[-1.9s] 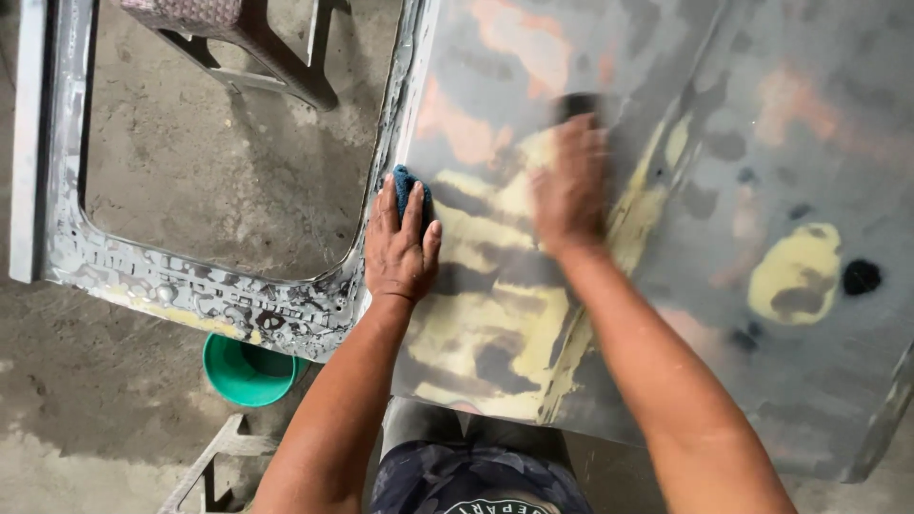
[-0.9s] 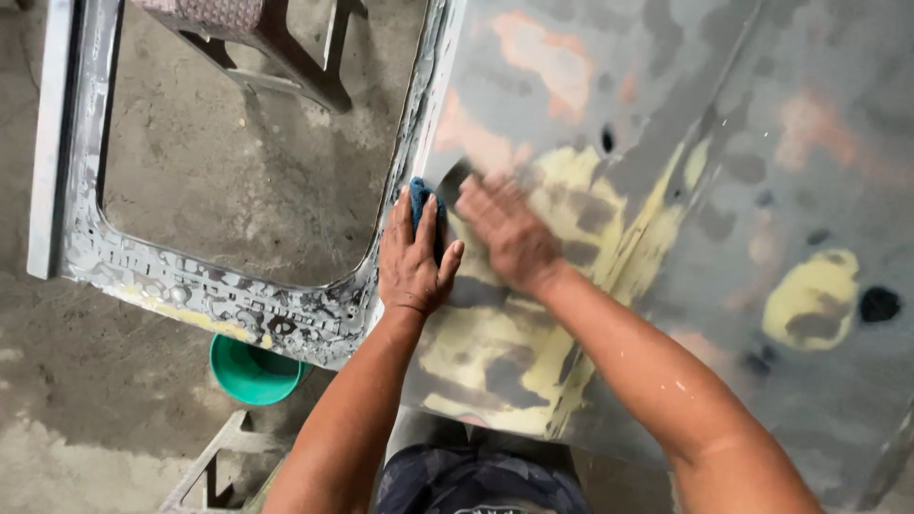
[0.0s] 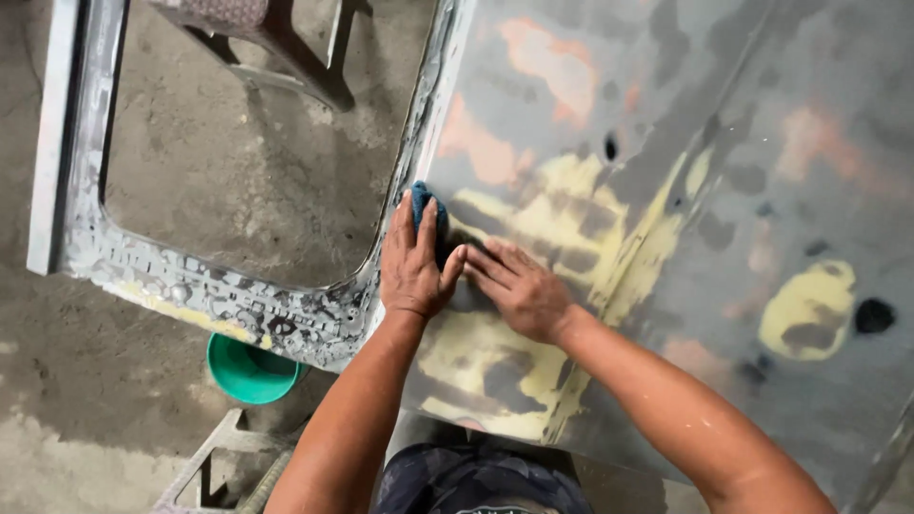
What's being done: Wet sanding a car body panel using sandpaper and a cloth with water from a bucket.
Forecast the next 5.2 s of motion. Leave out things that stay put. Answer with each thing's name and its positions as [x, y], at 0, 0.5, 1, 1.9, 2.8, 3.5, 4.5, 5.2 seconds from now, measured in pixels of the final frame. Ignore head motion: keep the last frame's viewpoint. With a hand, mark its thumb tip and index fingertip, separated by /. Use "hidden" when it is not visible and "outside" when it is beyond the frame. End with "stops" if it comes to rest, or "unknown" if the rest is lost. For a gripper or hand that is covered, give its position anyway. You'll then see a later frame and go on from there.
black sandpaper block: [468, 251] [484, 333] [511, 320] [451, 201] [519, 123] [479, 264] [636, 191] [667, 200]
blue cloth: [426, 210] [427, 214] [429, 212] [421, 211] [425, 213] [427, 218] [502, 128] [623, 174]
left hand: [461, 247]/[430, 199] [462, 247]/[430, 202] [462, 246]/[432, 200] [464, 247]/[422, 197] [451, 249]/[424, 200] [451, 250]/[427, 204] [528, 180]/[520, 134] [605, 218]/[631, 186]
right hand: [496, 282]/[469, 265] [528, 331]/[495, 315] [548, 336]/[516, 318] [467, 237]/[449, 202] [527, 165]/[513, 138] [498, 298]/[478, 273] [619, 228]/[629, 193] [646, 230]/[660, 201]

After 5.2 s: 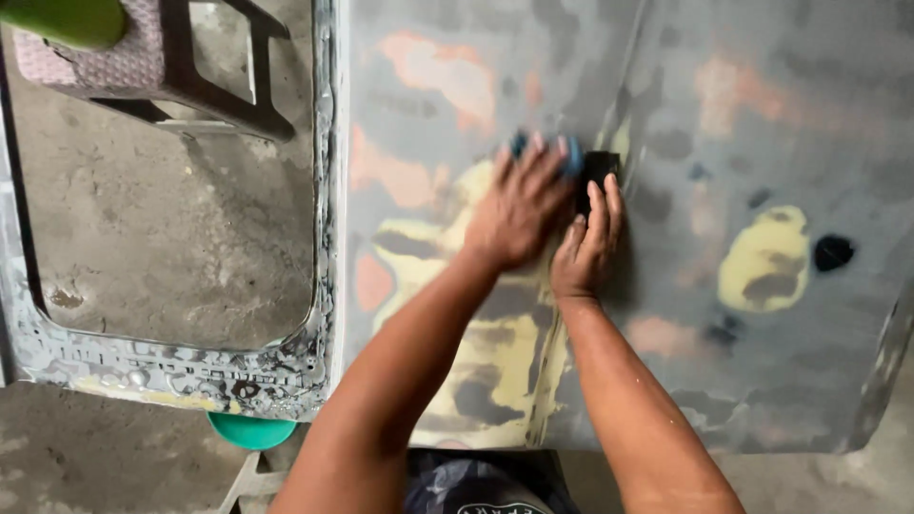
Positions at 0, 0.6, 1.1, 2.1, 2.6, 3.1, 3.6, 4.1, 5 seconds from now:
black sandpaper block: [597, 178] [594, 175] [467, 201] [414, 72] [389, 232] [438, 219] [451, 266] [454, 339] [544, 354]
blue cloth: [550, 157] [365, 258] [363, 257] [354, 255] [360, 259] [364, 260] [366, 259] [363, 265] [478, 359]
left hand: [540, 206]/[560, 168] [391, 288]/[373, 251] [393, 291]/[373, 253] [411, 295]/[368, 251] [412, 294]/[370, 251] [411, 294]/[371, 250] [409, 294]/[370, 249] [403, 295]/[367, 254] [493, 406]/[503, 366]
right hand: [581, 213]/[590, 181] [562, 208]/[591, 170] [478, 257]/[471, 203] [415, 131]/[419, 75] [418, 271]/[392, 247] [473, 244]/[437, 236] [469, 317]/[451, 277] [486, 360]/[451, 350] [531, 381]/[541, 353]

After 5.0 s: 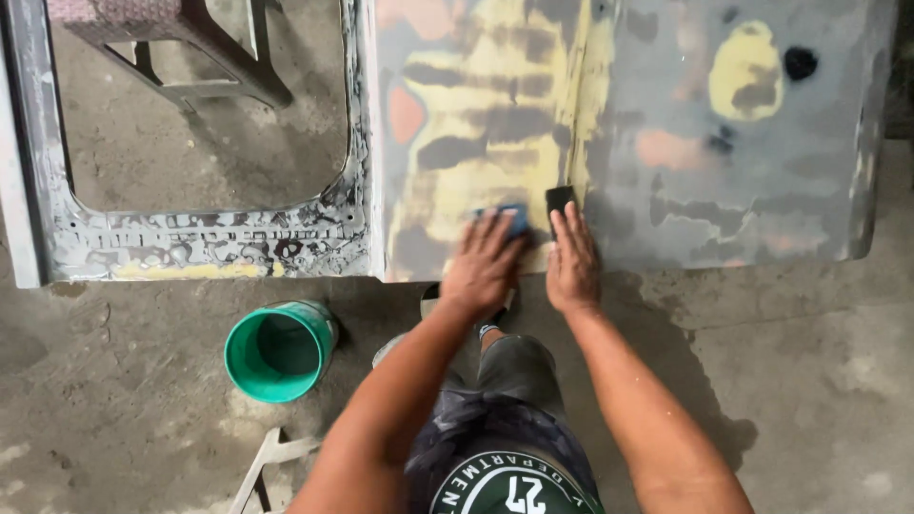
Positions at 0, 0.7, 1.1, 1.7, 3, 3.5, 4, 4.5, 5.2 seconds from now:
black sandpaper block: [563, 210] [412, 251] [528, 219] [460, 241] [681, 213] [664, 242] [838, 203] [631, 241] [667, 223]
blue cloth: [503, 226] [371, 234] [367, 237] [372, 241] [498, 208] [563, 188] [753, 215] [565, 202] [573, 204]
left hand: [521, 268]/[526, 232] [389, 262]/[378, 230] [386, 266]/[373, 231] [387, 275]/[379, 238] [526, 247]/[516, 206] [596, 223]/[576, 186] [760, 256]/[765, 226] [592, 242]/[574, 209] [611, 239]/[579, 195]
right hand: [554, 243]/[559, 208] [432, 288]/[404, 260] [502, 267]/[518, 224] [422, 298]/[455, 245] [639, 259]/[665, 217] [655, 296]/[664, 252] [794, 221]/[825, 199] [632, 298]/[640, 247] [658, 279]/[673, 229]

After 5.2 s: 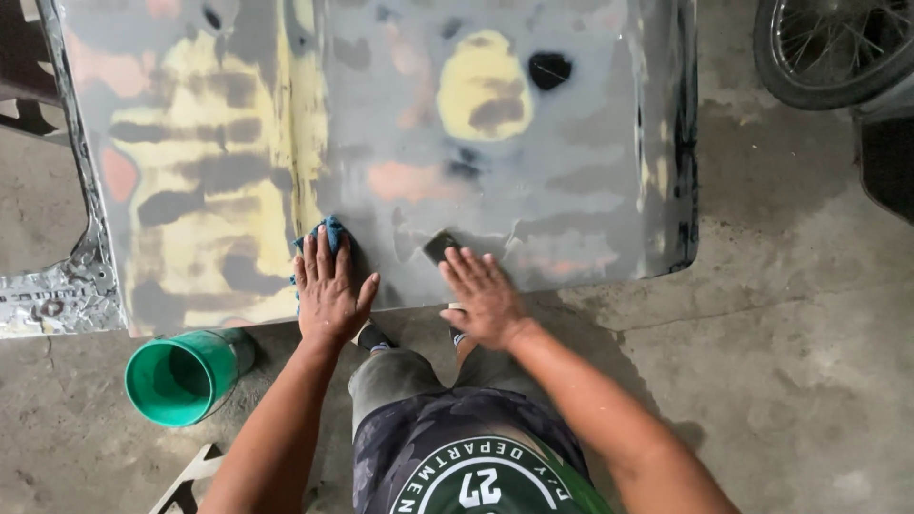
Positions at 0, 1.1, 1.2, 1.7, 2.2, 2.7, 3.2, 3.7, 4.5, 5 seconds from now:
black sandpaper block: [447, 254] [456, 174] [395, 242] [480, 232] [572, 232] [660, 235] [548, 233] [411, 266] [564, 223] [435, 250]
right hand: [445, 312]/[447, 261] [435, 241]/[447, 193] [406, 291]/[396, 245] [458, 289]/[477, 239] [521, 279]/[562, 233] [600, 267]/[651, 234] [514, 277]/[542, 232] [410, 321]/[412, 271] [524, 255]/[561, 218] [430, 305]/[433, 255]

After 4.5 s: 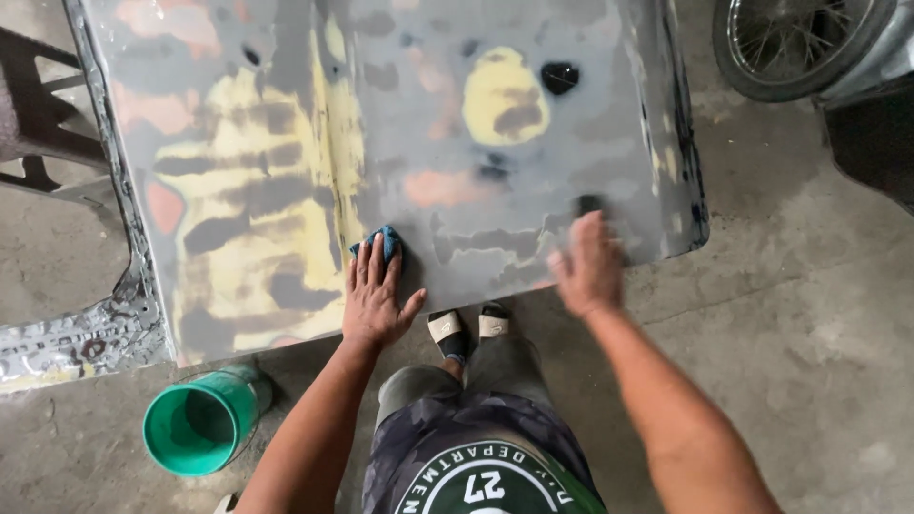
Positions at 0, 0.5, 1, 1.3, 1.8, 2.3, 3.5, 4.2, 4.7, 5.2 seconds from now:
black sandpaper block: [590, 217] [472, 256] [632, 189] [641, 189] [644, 187] [646, 186] [538, 148] [615, 130] [657, 188] [675, 194]
blue cloth: [380, 248] [376, 253] [510, 206] [545, 260] [562, 229] [420, 235] [379, 202] [458, 131] [637, 210] [585, 131]
left hand: [423, 292]/[394, 252] [422, 289]/[391, 251] [557, 237]/[523, 212] [562, 299]/[556, 272] [606, 267]/[574, 245] [468, 252]/[440, 229] [423, 226]/[393, 198] [495, 159]/[465, 129] [647, 258]/[649, 224] [632, 158]/[620, 122]
right hand: [556, 252]/[586, 213] [473, 309]/[471, 261] [619, 224]/[629, 190] [636, 219]/[637, 188] [639, 216]/[642, 185] [631, 213]/[643, 182] [538, 190]/[538, 152] [603, 153]/[615, 126] [665, 206]/[662, 196] [695, 198]/[681, 190]

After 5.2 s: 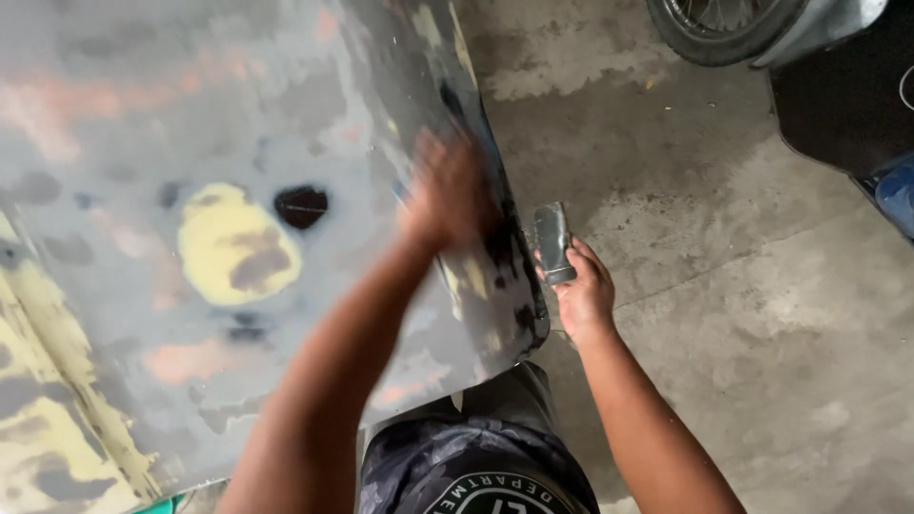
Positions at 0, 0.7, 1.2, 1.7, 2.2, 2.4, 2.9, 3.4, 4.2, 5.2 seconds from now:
black sandpaper block: [553, 241] [536, 237] [437, 319] [392, 227] [335, 74] [364, 300] [346, 310] [327, 293] [358, 13] [384, 166]
blue cloth: [436, 174] [486, 244] [230, 206] [203, 191] [199, 189] [197, 188] [197, 191] [200, 193] [202, 196] [200, 201]
left hand: [494, 208]/[482, 156] [494, 295]/[495, 242] [285, 229]/[239, 195] [266, 205]/[210, 174] [263, 205]/[206, 173] [262, 206]/[207, 175] [264, 209]/[208, 177] [272, 212]/[214, 184] stops
right hand: [571, 252]/[562, 232] [543, 254]/[547, 229] [442, 377]/[435, 325] [391, 295]/[384, 232] [347, 149]/[329, 94] [408, 329]/[361, 296] [398, 337]/[349, 317] [372, 304]/[324, 285] [374, 96]/[360, 32] [412, 211]/[386, 172]

